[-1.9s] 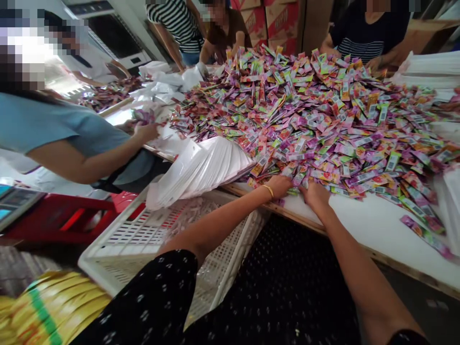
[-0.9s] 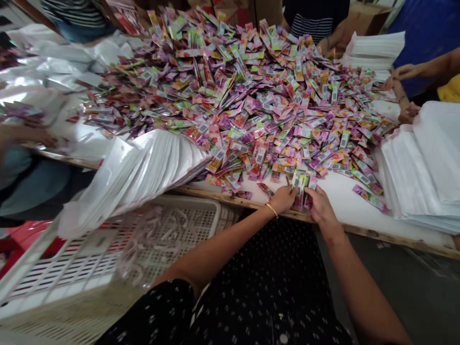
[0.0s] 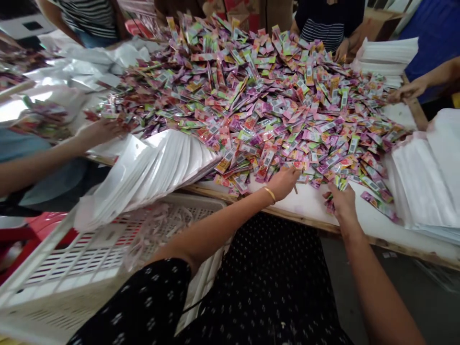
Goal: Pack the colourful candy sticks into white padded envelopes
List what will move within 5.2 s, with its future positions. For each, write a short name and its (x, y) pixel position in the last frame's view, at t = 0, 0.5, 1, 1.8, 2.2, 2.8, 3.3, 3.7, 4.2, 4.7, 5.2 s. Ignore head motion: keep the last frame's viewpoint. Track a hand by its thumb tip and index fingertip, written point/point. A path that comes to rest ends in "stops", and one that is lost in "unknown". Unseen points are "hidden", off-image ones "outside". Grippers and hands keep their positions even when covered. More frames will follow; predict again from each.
bunch of colourful candy sticks: (334, 190) (327, 178) (325, 193) (320, 193) (318, 190) (326, 195) (317, 188) (319, 189) (270, 174) (264, 183) (264, 184)
thin brown stick: (295, 189) (295, 189) (295, 189) (295, 189) (295, 189) (295, 189) (295, 189) (295, 189) (294, 181) (296, 211) (307, 205)
left hand: (292, 179)/(295, 179) (308, 175)/(308, 171) (315, 196)/(310, 193) (322, 191)/(307, 191) (316, 191)/(316, 189) (287, 171)/(287, 171) (316, 170)/(311, 171) (332, 192)/(327, 187) (282, 163)/(281, 165) (271, 175)/(271, 176) (272, 175)/(271, 177)
right hand: (327, 182)/(332, 182) (323, 179)/(326, 175) (319, 188)/(322, 184) (315, 191)/(319, 185) (318, 184)/(315, 178) (325, 181)/(327, 185) (318, 176)/(322, 172) (342, 181)/(313, 176) (293, 187)/(298, 185) (303, 210)/(305, 206) (316, 210)/(316, 212)

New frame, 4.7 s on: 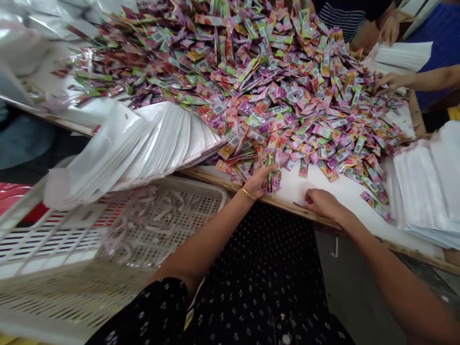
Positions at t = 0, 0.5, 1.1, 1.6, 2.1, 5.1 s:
bunch of colourful candy sticks: (271, 174) (271, 175) (279, 179) (278, 178) (303, 147) hidden
white padded envelope: hidden hidden outside (457, 173) (347, 201) hidden
thin brown stick: (299, 205) (311, 199) hidden hidden hidden hidden
left hand: (279, 166)/(279, 168) (281, 167)/(279, 169) (291, 175)/(288, 177) (290, 176)/(289, 176) (314, 138)/(316, 148) (270, 166)/(268, 162)
right hand: (305, 204)/(307, 200) (319, 205)/(318, 207) outside outside (317, 187)/(311, 187) unknown

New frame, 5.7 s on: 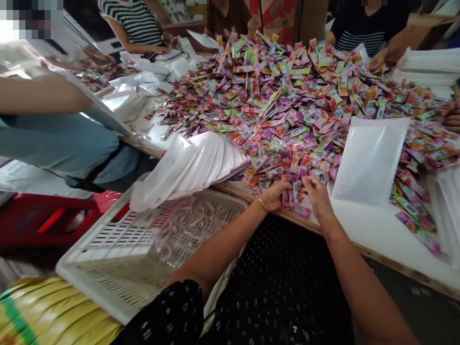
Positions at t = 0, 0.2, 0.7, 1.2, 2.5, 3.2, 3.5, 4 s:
bunch of colourful candy sticks: (291, 194) (282, 175) (278, 168) (304, 176) (283, 191) (284, 185) (294, 192) (306, 201)
left hand: (296, 188)/(301, 186) (295, 181)/(290, 183) (288, 170)/(283, 175) (307, 169)/(303, 173) (283, 183)/(289, 187) (290, 181)/(292, 183) (302, 190)/(299, 187) (309, 198)/(306, 191)
right hand: (302, 177)/(299, 180) (299, 187)/(296, 185) (310, 179)/(308, 178) (316, 166)/(299, 168) (307, 142)/(297, 140) (313, 175)/(313, 171) (308, 195)/(313, 187) (308, 208)/(312, 194)

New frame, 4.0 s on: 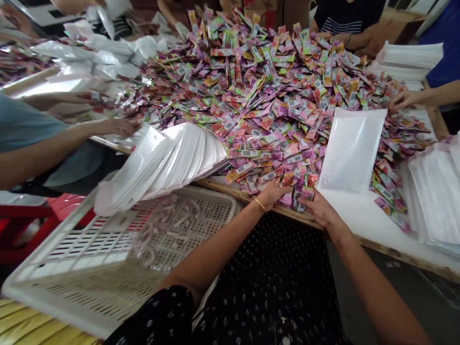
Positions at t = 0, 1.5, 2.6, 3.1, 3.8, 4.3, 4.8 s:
white padded envelope: (352, 150) (352, 150) (352, 150) (352, 150) (352, 150) (352, 150) (340, 147)
bunch of colourful candy sticks: (293, 193) (283, 175) (294, 184) (277, 177) (272, 165) (304, 162) (320, 104)
left hand: (296, 190)/(293, 183) (280, 169)/(275, 169) (302, 188)/(298, 179) (287, 171)/(285, 175) (284, 158)/(282, 159) (315, 152)/(314, 153) (337, 109)/(332, 110)
right hand: (295, 199)/(299, 186) (297, 165)/(294, 166) (306, 172)/(294, 174) (306, 115)/(305, 127) (321, 111)/(329, 109) (322, 139)/(314, 139) (355, 140)/(349, 143)

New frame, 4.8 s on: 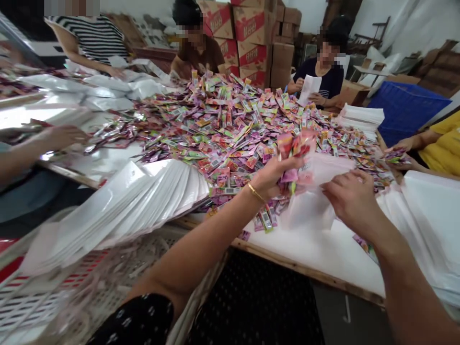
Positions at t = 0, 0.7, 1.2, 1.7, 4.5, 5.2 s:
white padded envelope: (315, 192) (292, 225) (283, 235) (281, 232) (291, 250) (306, 268)
bunch of colourful candy sticks: (294, 161) (315, 187) (299, 206) (299, 204) hidden hidden
left hand: (307, 166)/(305, 165) (318, 203)/(312, 188) (294, 223)/(293, 210) (294, 217)/(299, 207) (286, 270)/(290, 260) (240, 311)/(237, 314)
right hand: (326, 188)/(322, 189) (318, 204)/(312, 193) (316, 202)/(296, 205) (316, 203)/(301, 210) (294, 310)/(293, 323) (328, 317)/(335, 338)

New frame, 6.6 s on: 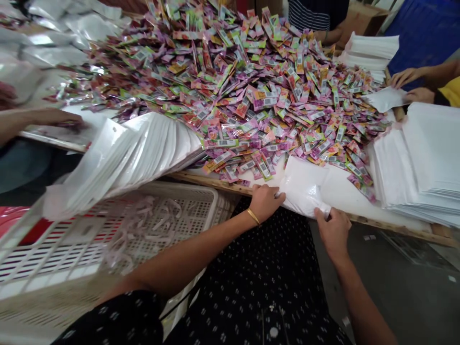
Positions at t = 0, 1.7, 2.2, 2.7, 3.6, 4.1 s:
small bunch of colourful candy sticks: hidden hidden (266, 164) (290, 179) (292, 181) (281, 174)
left hand: (281, 194)/(274, 202) outside/(154, 15) (269, 159)/(253, 158) (287, 184)/(286, 168) (291, 181)/(275, 177) (276, 181)/(272, 177)

